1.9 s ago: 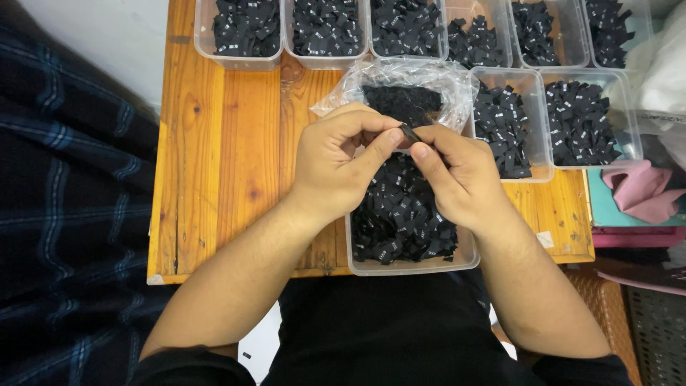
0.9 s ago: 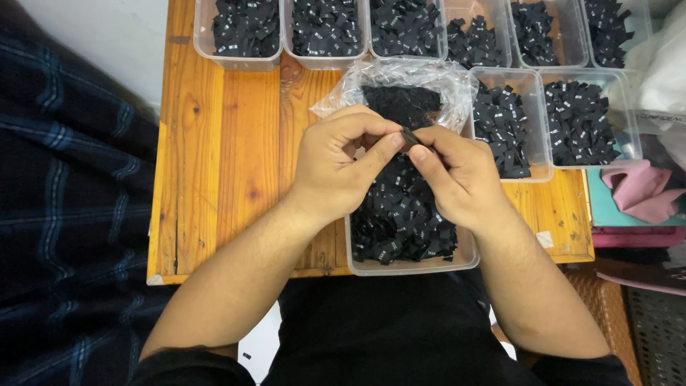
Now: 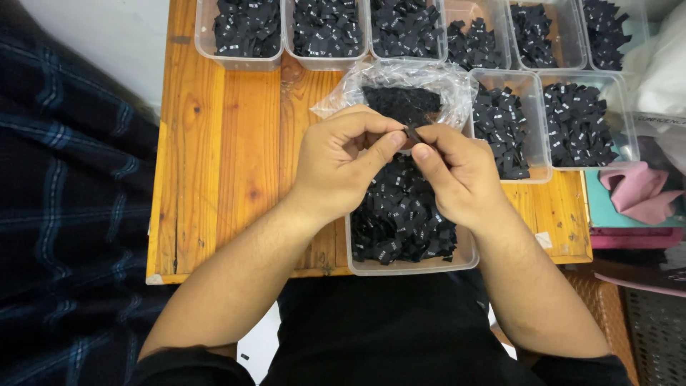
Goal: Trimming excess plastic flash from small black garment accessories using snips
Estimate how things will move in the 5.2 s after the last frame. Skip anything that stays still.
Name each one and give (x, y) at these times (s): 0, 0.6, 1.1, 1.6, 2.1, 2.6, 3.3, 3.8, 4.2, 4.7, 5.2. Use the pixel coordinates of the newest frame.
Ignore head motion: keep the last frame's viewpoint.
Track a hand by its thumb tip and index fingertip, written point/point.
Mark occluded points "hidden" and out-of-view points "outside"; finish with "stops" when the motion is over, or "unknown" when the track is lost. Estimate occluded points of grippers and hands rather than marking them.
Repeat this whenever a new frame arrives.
pink-handled thread snips: (416, 138) (433, 134) (432, 134) (425, 147) (449, 144) (454, 139) (436, 156) (439, 135) (433, 147) (422, 145) (422, 149)
small black garment tag: (405, 131) (404, 126) (400, 126) (407, 140) (418, 146) (412, 145) (410, 134) (423, 129) (414, 132) (412, 132) (413, 138)
left hand: (401, 133)/(406, 133) (396, 125)/(403, 115) (394, 126)/(399, 115) (403, 139)/(406, 127) (412, 153)/(415, 141) (408, 151)/(410, 132) (403, 133)/(409, 122) (416, 134)/(420, 123) (407, 133)/(411, 120) (405, 133)/(412, 129) (408, 139)/(415, 137)
right hand: (421, 140)/(406, 146) (426, 139)/(439, 114) (424, 137)/(432, 88) (394, 152)/(400, 112) (417, 147)/(415, 128) (418, 145)/(422, 137) (427, 159)/(421, 137) (449, 140)/(421, 134) (431, 152)/(414, 148) (425, 154)/(414, 155) (423, 157)/(415, 158)

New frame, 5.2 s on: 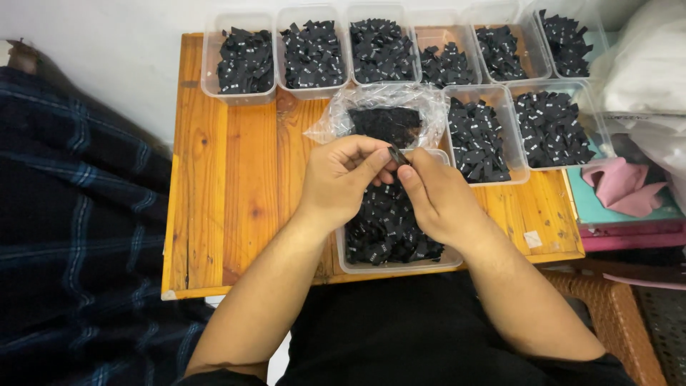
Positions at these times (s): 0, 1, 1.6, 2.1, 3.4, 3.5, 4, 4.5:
pink-handled thread snips: (401, 160) (401, 161) (401, 161) (400, 159) (439, 165) (460, 160) (496, 166) (527, 169)
small black garment tag: (390, 150) (389, 151) (390, 151) (388, 150) (390, 144) (384, 129) (379, 61) hidden
left hand: (386, 151)/(392, 149) (387, 152)/(393, 154) (388, 154)/(394, 154) (388, 154)/(394, 153) (384, 143)/(386, 135) (377, 131)/(378, 121) (379, 71)/(380, 52) (371, 168)/(376, 163)
right hand: (402, 167)/(397, 169) (404, 168)/(403, 177) (402, 168)/(401, 176) (403, 167)/(402, 177) (413, 169)/(418, 155) (428, 165)/(433, 153) (469, 163)/(467, 155) (505, 158)/(485, 150)

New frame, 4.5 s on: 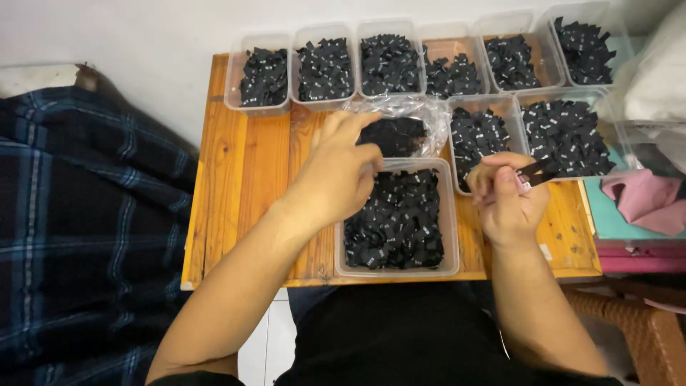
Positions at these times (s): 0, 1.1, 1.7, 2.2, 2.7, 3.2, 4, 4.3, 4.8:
pink-handled thread snips: (526, 179) (499, 183) (447, 171) (449, 201) (453, 195) (419, 187) (410, 187) stops
small black garment tag: hidden (384, 181) (393, 169) (405, 205) (404, 194) (396, 181) (393, 177) stops
left hand: (369, 175)/(373, 171) (380, 189)/(380, 184) (389, 172)/(392, 165) (400, 206)/(401, 201) (398, 195)/(400, 189) (390, 181)/(393, 172) stops
right hand: (503, 167)/(485, 159) (469, 176)/(465, 162) (418, 171)/(417, 164) (409, 204)/(413, 200) (415, 197)/(417, 188) (418, 186)/(409, 190) (412, 194)/(411, 195) stops

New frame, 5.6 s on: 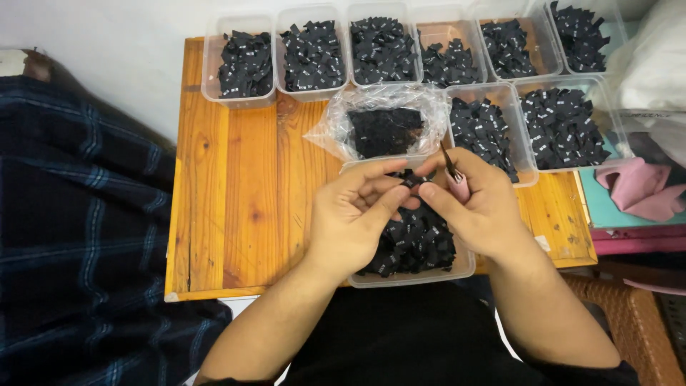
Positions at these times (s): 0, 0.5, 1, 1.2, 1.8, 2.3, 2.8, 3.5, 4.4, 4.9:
pink-handled thread snips: (456, 177) (468, 172) (491, 173) (484, 172) (463, 182) (461, 186) (459, 194) (453, 191) (449, 192) (460, 198)
small black garment tag: (413, 184) (417, 183) (318, 65) hidden hidden hidden hidden hidden hidden hidden
small black garment tag: hidden hidden hidden hidden hidden (391, 188) (412, 195) (407, 189) (403, 202) (413, 197)
left hand: (405, 190)/(405, 161) (407, 184)/(411, 178) (319, 65)/(318, 64) (342, 85)/(328, 61) (368, 186)/(368, 179) (382, 193)/(383, 192) (407, 206)/(410, 186) (390, 184)/(400, 172) (402, 208)/(397, 195) (404, 203)/(407, 187)
right hand: (425, 187)/(424, 173) (435, 174)/(432, 162) (457, 175)/(452, 159) (454, 174)/(447, 161) (436, 185)/(431, 166) (436, 189)/(432, 171) (427, 199)/(426, 183) (417, 189)/(416, 185) (409, 204)/(409, 194) (421, 199)/(422, 195)

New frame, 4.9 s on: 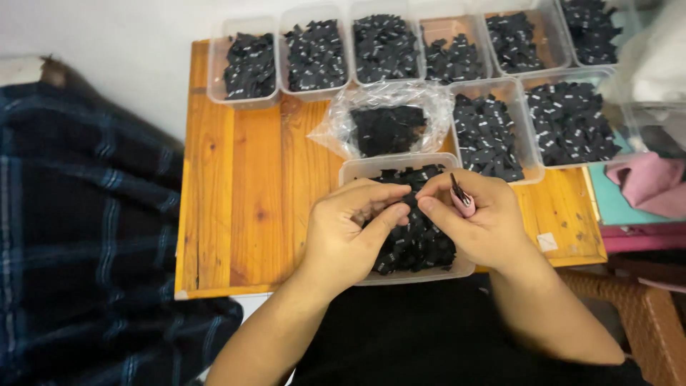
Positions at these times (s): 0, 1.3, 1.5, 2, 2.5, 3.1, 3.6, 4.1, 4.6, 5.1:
pink-handled thread snips: (461, 198) (435, 218) (437, 219) (428, 222) (430, 221) (429, 221) (429, 221) (437, 215) (432, 218) (430, 220)
small black garment tag: (413, 197) (406, 209) (408, 210) (402, 215) (400, 215) (401, 216) (401, 216) (400, 216) (397, 214) (406, 220)
left hand: (404, 204)/(406, 188) (400, 212)/(402, 209) (400, 211)/(402, 210) (396, 214)/(398, 218) (395, 214)/(396, 218) (395, 215)/(397, 220) (395, 217)/(397, 223) (393, 216)/(395, 220) (392, 215)/(392, 217) (403, 222)/(404, 223)
right hand: (422, 199)/(422, 195) (430, 222)/(418, 211) (429, 224)/(417, 211) (421, 227)/(411, 225) (421, 223)/(418, 226) (420, 224)/(417, 224) (420, 225)/(418, 227) (430, 217)/(423, 219) (423, 220)/(420, 221) (420, 222)/(416, 222)

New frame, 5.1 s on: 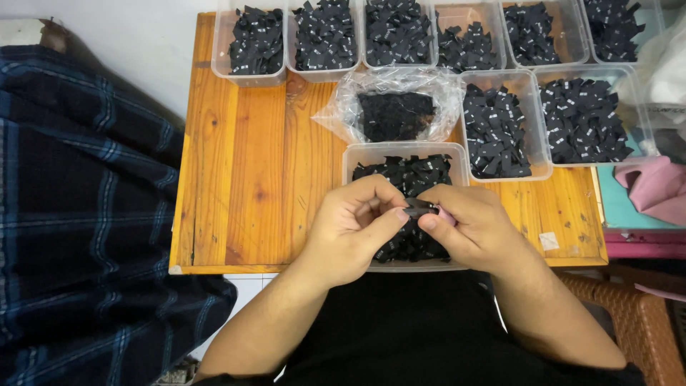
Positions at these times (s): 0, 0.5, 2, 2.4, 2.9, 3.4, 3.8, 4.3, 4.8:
small black garment tag: (408, 208) (399, 199) (405, 204) (407, 203) (399, 193) (399, 193) (402, 196) stops
left hand: (406, 210)/(406, 211) (394, 200)/(396, 200) (399, 204)/(404, 195) (403, 204)/(406, 195) (391, 193)/(396, 187) (391, 193)/(394, 185) (399, 198)/(401, 191) stops

